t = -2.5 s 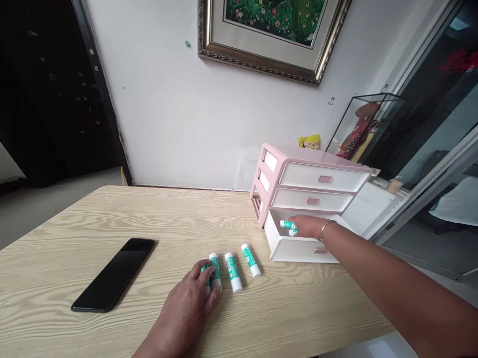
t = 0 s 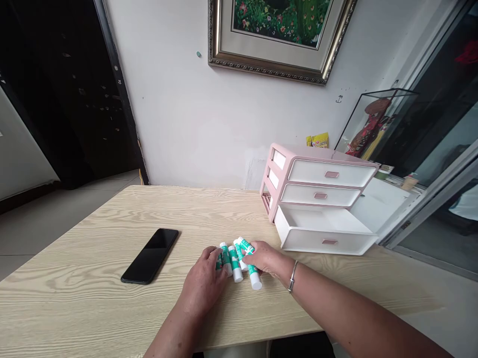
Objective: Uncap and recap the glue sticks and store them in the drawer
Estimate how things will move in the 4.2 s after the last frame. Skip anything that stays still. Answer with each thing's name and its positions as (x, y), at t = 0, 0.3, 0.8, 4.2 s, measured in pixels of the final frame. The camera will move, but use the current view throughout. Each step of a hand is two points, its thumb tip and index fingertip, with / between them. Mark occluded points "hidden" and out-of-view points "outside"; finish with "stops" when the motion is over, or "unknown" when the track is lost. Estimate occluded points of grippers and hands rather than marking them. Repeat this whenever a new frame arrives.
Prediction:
green and white glue stick: (218, 262) (206, 259) stops
green and white glue stick: hidden (243, 244) (248, 249) (248, 274)
left hand: (221, 264)/(223, 251) (202, 264)/(209, 252) (204, 263)/(208, 254) (206, 262)/(209, 254)

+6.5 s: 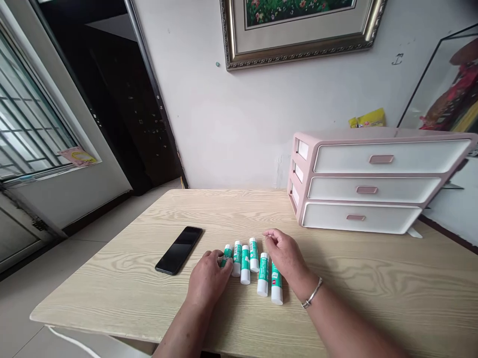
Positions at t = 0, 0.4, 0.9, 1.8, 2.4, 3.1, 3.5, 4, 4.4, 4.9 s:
green and white glue stick: (226, 258) (227, 255) (247, 235) (257, 259) (257, 264) (200, 250) (197, 248) stops
green and white glue stick: (237, 259) (237, 259) (237, 259) (237, 259) (237, 259) (237, 259) (237, 259) (237, 259) (239, 259) (228, 246)
left hand: (227, 258)/(224, 258) (226, 254)/(225, 257) (243, 232)/(238, 230) (265, 263)/(263, 268) (258, 261)/(258, 279) (203, 248)/(198, 250) (200, 246)/(194, 243) (226, 243)/(221, 245) (240, 252)/(234, 256) (230, 241)/(228, 242)
right hand: (267, 238)/(262, 235) (263, 240)/(258, 239) (261, 234)/(251, 233) (262, 243)/(251, 241) (273, 239)/(263, 240) (281, 227)/(273, 227) (282, 227)/(274, 228) (279, 230)/(274, 234) (288, 247)/(288, 245) (272, 238)/(271, 241)

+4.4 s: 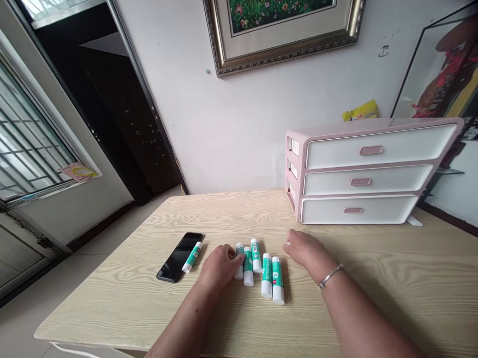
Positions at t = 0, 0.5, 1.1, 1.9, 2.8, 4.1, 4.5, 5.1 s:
green and white glue stick: (239, 261) (226, 248) (249, 252) (241, 292) (205, 256) (198, 262) stops
green and white glue stick: (248, 266) (248, 266) (248, 266) (248, 266) (248, 266) (238, 255) (253, 270) (238, 284)
left hand: (241, 254)/(235, 258) (229, 244)/(228, 244) (258, 257)/(255, 252) (240, 275)/(245, 296) (215, 258)/(211, 254) (242, 254)/(241, 249) (259, 272)/(257, 260) (243, 277)/(243, 294)
right hand: (289, 245)/(288, 243) (271, 237)/(270, 240) (259, 237)/(256, 242) unknown

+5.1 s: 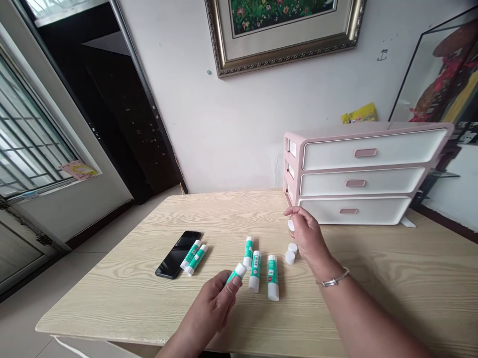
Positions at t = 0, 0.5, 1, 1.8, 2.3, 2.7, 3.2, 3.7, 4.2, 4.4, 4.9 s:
green and white glue stick: (235, 277) (209, 256) (207, 255) (203, 256) stops
green and white glue stick: (248, 252) (248, 252) (248, 252) (247, 248) (244, 249) (237, 249) (225, 252) (242, 252) (256, 262) (256, 272) (219, 264)
white glue stick cap: (292, 225) hidden hidden hidden hidden (282, 245) (285, 248) stops
left hand: (240, 272)/(239, 289) (211, 257)/(208, 254) (213, 253)/(206, 250) (247, 256)/(242, 254) (239, 260)/(240, 262) (237, 252)/(235, 252) (222, 239)/(228, 242) (250, 264)/(253, 259) (266, 271)/(263, 276) (266, 284)/(259, 290) (224, 264)/(223, 260)
right hand: (287, 218)/(278, 220) (286, 215)/(282, 219) (291, 225)/(291, 230) (285, 245)/(283, 246) (284, 247)/(280, 245) (284, 244)/(277, 241) (284, 235)/(277, 234) (246, 246)/(246, 251) (254, 251)/(244, 254) (259, 247)/(251, 253) (283, 222)/(275, 221)

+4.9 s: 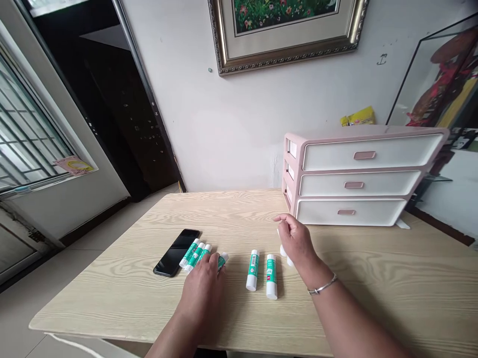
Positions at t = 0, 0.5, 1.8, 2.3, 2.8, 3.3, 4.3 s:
green and white glue stick: (220, 264) (213, 256) (223, 263) stops
green and white glue stick: (252, 270) (252, 270) (253, 262) (253, 260) (254, 262) (244, 254) (249, 278)
white glue stick cap: (280, 231) hidden hidden (289, 243) stops
left hand: (222, 264)/(222, 260) (212, 258)/(208, 253) (252, 267)/(250, 267) (255, 265)/(256, 256) (262, 263)/(265, 268) (255, 258)/(256, 247) (255, 285)/(253, 279)
right hand: (282, 222)/(274, 221) (286, 223)/(283, 226) (265, 237)/(264, 240) (253, 241)/(253, 246) (259, 245)/(250, 244) (254, 241)/(245, 243) (286, 221)/(278, 220)

